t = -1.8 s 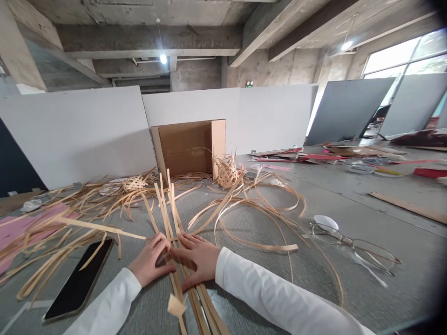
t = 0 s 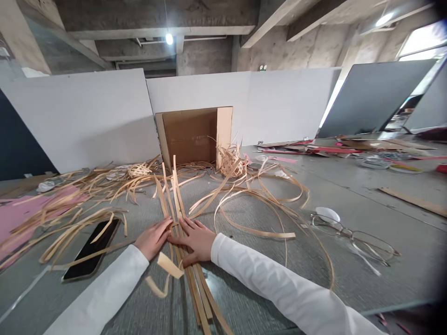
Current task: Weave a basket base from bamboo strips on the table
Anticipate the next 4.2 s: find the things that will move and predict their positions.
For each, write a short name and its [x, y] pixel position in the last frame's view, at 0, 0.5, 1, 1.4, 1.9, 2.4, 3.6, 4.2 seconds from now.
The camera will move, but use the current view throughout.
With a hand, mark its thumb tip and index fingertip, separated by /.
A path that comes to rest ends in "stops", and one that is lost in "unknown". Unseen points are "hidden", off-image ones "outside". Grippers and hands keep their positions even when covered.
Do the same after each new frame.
straight bamboo strip: [108, 249] [120, 239] stops
left hand: [170, 230]/[174, 221] [171, 238]/[176, 219] [174, 240]/[178, 218] [176, 245]/[178, 218] stops
right hand: [178, 271]/[168, 237] [176, 271]/[176, 223] [172, 268]/[175, 228] [174, 272]/[175, 231] unknown

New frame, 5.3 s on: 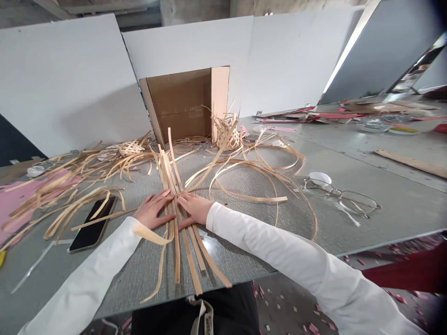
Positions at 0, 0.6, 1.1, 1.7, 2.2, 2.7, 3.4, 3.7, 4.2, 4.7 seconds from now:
wavy bamboo strip: hidden hidden hidden hidden hidden hidden [218, 165] [247, 146] [208, 117] [156, 198]
left hand: [175, 215]/[175, 196] [175, 210]/[176, 199] [179, 212]/[181, 196] [180, 216]/[181, 192] [180, 215]/[182, 192] [181, 214]/[184, 194] [181, 215]/[184, 194] unknown
right hand: [177, 233]/[176, 205] [177, 231]/[174, 205] [177, 236]/[178, 205] [177, 235]/[175, 204] [177, 235]/[177, 204] [187, 206]/[188, 200] [242, 162]/[235, 165] [267, 128]/[255, 126] [255, 130]/[247, 125] [191, 197]/[188, 197]

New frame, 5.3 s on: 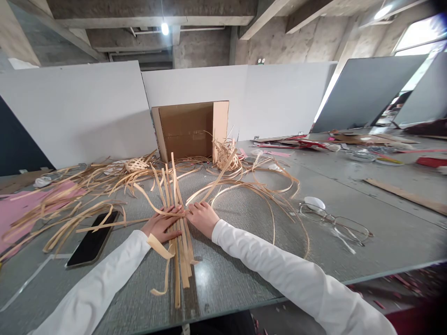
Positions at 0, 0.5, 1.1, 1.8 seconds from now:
wavy bamboo strip: [162, 212] [170, 177] [222, 190] [206, 197]
right hand: [190, 215]/[190, 215] [216, 180]/[208, 173] [254, 191]/[249, 191] [212, 220]/[222, 222]

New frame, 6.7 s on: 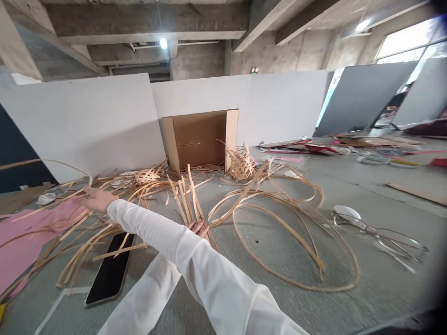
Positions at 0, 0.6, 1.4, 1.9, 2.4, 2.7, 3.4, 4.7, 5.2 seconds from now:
long bamboo strip: [56, 162] [180, 99] [296, 220] [275, 214] [274, 213] [273, 213] [280, 215] [281, 213] [284, 215]
right hand: [72, 203]/[79, 188] [230, 156]/[216, 154] [358, 280]/[342, 274] [335, 256]/[310, 248] [317, 266]/[314, 265] [317, 262]/[315, 260] [333, 256]/[327, 257] [313, 244]/[294, 217] [279, 219]/[272, 212]

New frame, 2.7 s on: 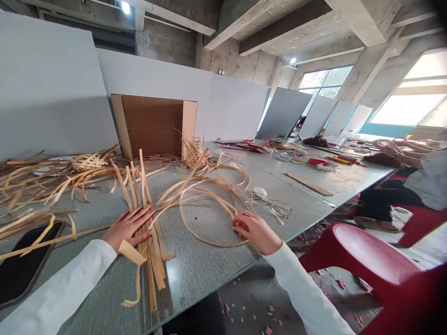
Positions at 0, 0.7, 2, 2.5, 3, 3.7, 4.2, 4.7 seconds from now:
long bamboo strip: [211, 195] [215, 196] [217, 194] [221, 196] [223, 195] [225, 198] stops
right hand: [234, 227]/[233, 226] [243, 221]/[240, 223] [234, 215]/[226, 197] [217, 200]/[213, 195] [229, 194]/[230, 192] [223, 202]/[224, 201] [227, 205]/[228, 206] [216, 207]/[213, 193]

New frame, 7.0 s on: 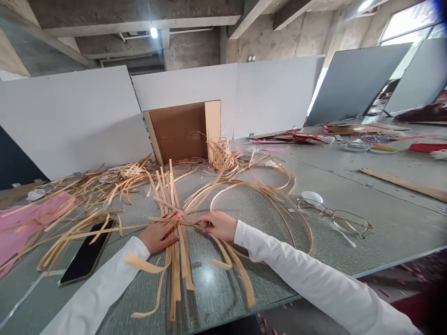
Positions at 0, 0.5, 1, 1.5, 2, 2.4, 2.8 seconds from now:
long bamboo strip: [206, 231] [204, 230] [201, 230] [208, 237] [215, 241] stops
curved bamboo strip: [222, 262] [229, 234] [210, 254] [228, 249] [270, 266] [245, 262] [221, 225]
right hand: [205, 230]/[193, 225] [211, 232]/[205, 240] [229, 256]/[214, 251] [244, 261]/[233, 271] [285, 271]/[282, 295] [269, 269]/[265, 286] [239, 237]/[235, 248]

